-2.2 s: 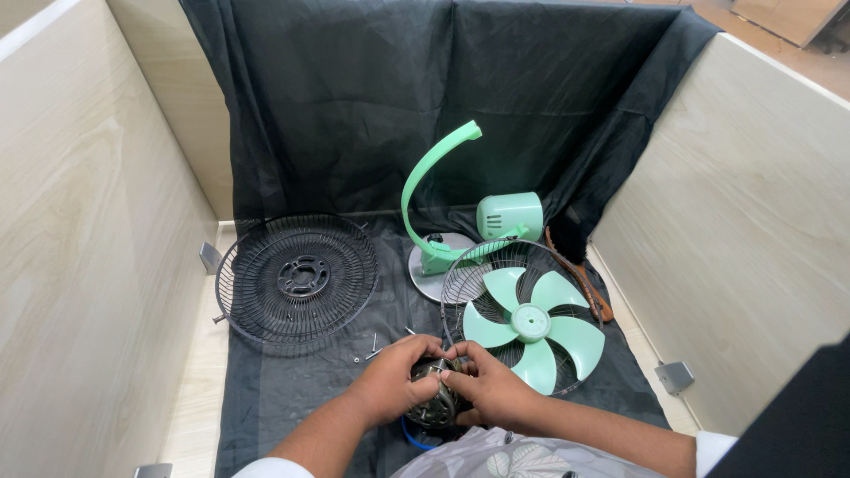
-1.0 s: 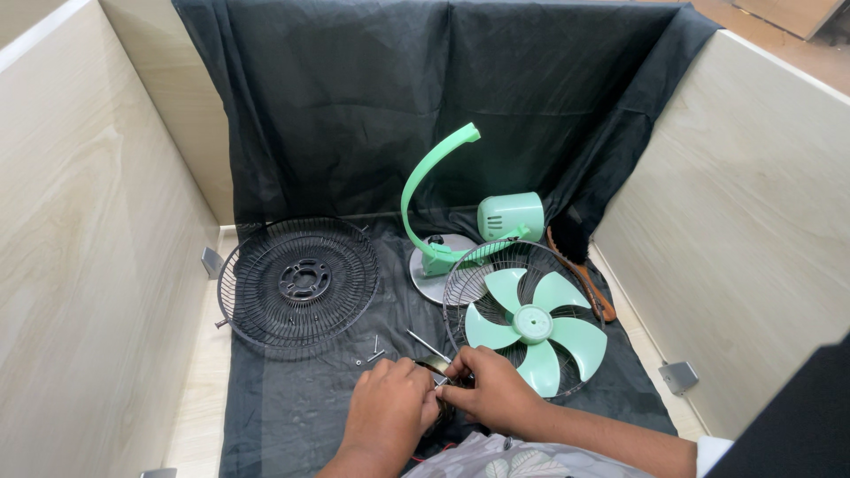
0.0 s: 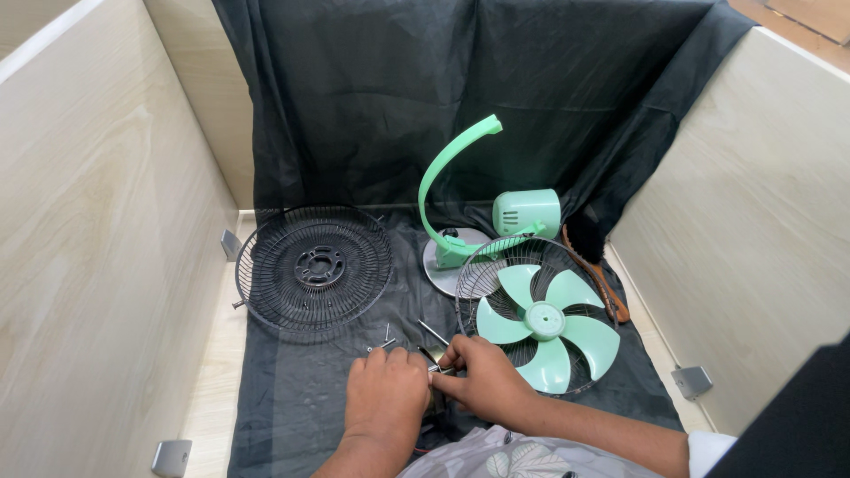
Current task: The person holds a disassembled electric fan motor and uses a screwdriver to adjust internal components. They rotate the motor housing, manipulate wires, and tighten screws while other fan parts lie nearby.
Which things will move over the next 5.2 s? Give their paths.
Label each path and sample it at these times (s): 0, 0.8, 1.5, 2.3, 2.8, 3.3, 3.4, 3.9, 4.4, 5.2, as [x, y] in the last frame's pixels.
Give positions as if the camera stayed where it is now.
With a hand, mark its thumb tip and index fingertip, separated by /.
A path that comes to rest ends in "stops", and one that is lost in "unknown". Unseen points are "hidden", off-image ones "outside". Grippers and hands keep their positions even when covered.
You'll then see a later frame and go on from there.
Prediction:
metal fan motor with wires: [430, 381] [422, 379] [416, 381] [413, 367] [415, 368] [409, 364] [408, 364] [395, 364] stops
black-handled screwdriver: [444, 341] [444, 341] [444, 341] [444, 341] [444, 341] [444, 341] [444, 341] [422, 394] [426, 398] [418, 410]
left hand: [426, 375]/[413, 375] [423, 378]/[407, 381] [419, 378]/[404, 388] [440, 382]/[390, 358] [433, 383]/[394, 349] [422, 371]/[386, 345] [417, 371]/[383, 348] [401, 366]/[366, 350] stops
right hand: [430, 378]/[450, 370] [431, 378]/[448, 367] [428, 380]/[444, 367] [446, 378]/[424, 356] [468, 382]/[487, 350] [488, 401]/[502, 356] [492, 406]/[499, 369] [484, 408]/[496, 360] [497, 401]/[498, 371] [489, 405]/[488, 376]

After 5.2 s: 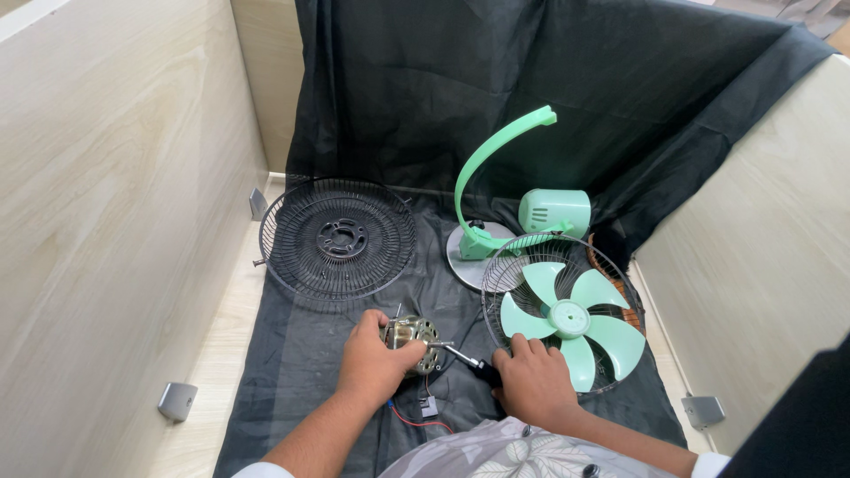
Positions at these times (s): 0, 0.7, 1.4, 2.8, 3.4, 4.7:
black-handled screwdriver: [479, 366] [501, 304] [461, 322] [498, 309] [493, 314] [505, 316]
right hand: [500, 396]/[502, 367] [519, 323]/[518, 301] [482, 327]/[474, 321] [509, 318]/[502, 308] [508, 335]/[503, 319] [524, 338]/[528, 314]

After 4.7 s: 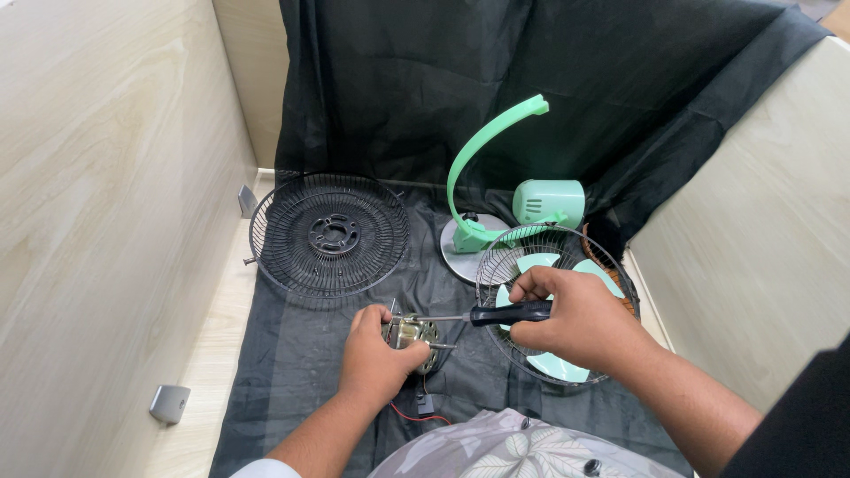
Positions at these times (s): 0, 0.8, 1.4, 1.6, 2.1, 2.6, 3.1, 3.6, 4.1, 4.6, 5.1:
black-handled screwdriver: [483, 315] [485, 323] [485, 325] [484, 325] [485, 328] [482, 317] [473, 298] [467, 294] [460, 295] stops
right hand: [518, 332]/[521, 308] [525, 337]/[528, 322] [512, 344]/[529, 310] [515, 330]/[528, 327] [508, 339]/[517, 320] [507, 312]/[517, 296] [526, 292]/[512, 250] [512, 291]/[519, 246] [501, 291]/[500, 257] [502, 289]/[507, 250] [513, 283]/[507, 242]

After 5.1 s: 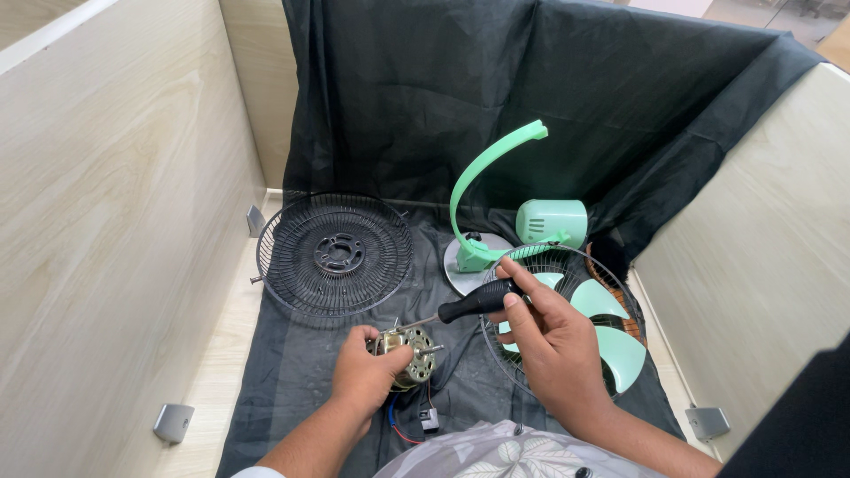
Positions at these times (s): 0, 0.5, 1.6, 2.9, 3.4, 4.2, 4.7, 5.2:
right hand: [509, 301]/[504, 261] [498, 306]/[496, 262] [490, 306]/[491, 271] [496, 310]/[494, 273] [488, 315]/[488, 275] [490, 315]/[491, 273] [496, 309]/[493, 265] [490, 310]/[487, 272]

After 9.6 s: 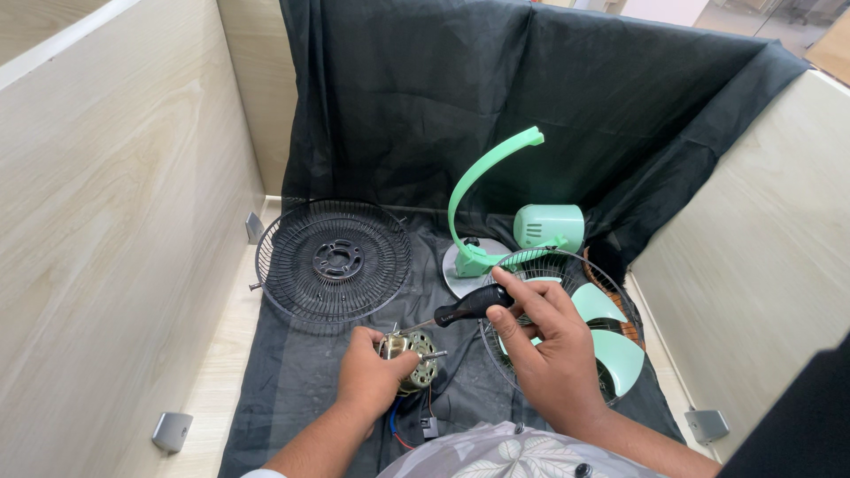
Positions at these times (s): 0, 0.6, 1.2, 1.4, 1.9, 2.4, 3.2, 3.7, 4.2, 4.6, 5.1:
black-handled screwdriver: [454, 312] [453, 315] [453, 314] [451, 313] [451, 317] [452, 315] [450, 316] [448, 311] [425, 307] [430, 307] [434, 311]
right hand: [491, 315]/[494, 270] [486, 324]/[491, 277] [485, 317]/[488, 274] [485, 321]/[488, 271] [486, 318]/[499, 284] [491, 319]/[489, 273] [502, 317]/[491, 273] [489, 309]/[485, 275] [450, 304]/[443, 271] [459, 307]/[452, 266] [466, 316]/[455, 269]

